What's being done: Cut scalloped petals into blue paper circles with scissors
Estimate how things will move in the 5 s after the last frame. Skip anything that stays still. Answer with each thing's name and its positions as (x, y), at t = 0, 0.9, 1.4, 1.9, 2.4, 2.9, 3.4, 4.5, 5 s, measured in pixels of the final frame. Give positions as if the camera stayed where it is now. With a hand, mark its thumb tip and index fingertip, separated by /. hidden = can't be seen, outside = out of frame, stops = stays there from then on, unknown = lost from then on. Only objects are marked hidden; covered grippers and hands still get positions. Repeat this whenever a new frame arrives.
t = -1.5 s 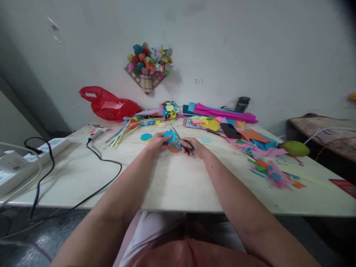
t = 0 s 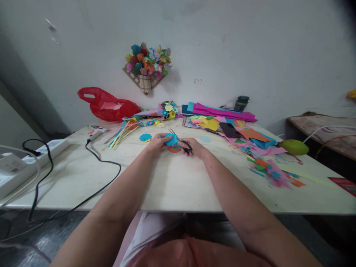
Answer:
black-handled scissors: (180, 141) (181, 141) (182, 139) (185, 136) (187, 134) (189, 134) (188, 134) (186, 134) (185, 137)
blue scalloped paper circle: (171, 139) (172, 140) (171, 138) (171, 136) (178, 138) (179, 140) (178, 140) (174, 135) (171, 135)
left hand: (175, 136)/(172, 139) (175, 136)/(172, 139) (176, 135)/(172, 138) (175, 134)/(170, 138) (182, 141)/(178, 141) (174, 144)/(180, 136) (167, 127)/(176, 131) (177, 136)/(174, 137) (175, 134)/(172, 135)
right hand: (176, 143)/(180, 148) (176, 144)/(180, 147) (177, 141)/(181, 144) (179, 137)/(182, 141) (181, 136)/(183, 136) (181, 137)/(185, 134) (184, 140)/(184, 134) (181, 140)/(182, 135) (180, 140)/(181, 141)

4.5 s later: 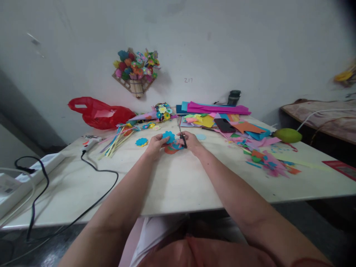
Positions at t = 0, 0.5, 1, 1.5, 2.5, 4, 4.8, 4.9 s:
black-handled scissors: (181, 134) (180, 138) (179, 140) (180, 140) (180, 142) stops
right hand: (177, 141)/(177, 136) (175, 141)/(177, 142) (175, 143)/(180, 146) (176, 143)/(180, 147) (176, 146)/(180, 148) (174, 149)/(179, 150) stops

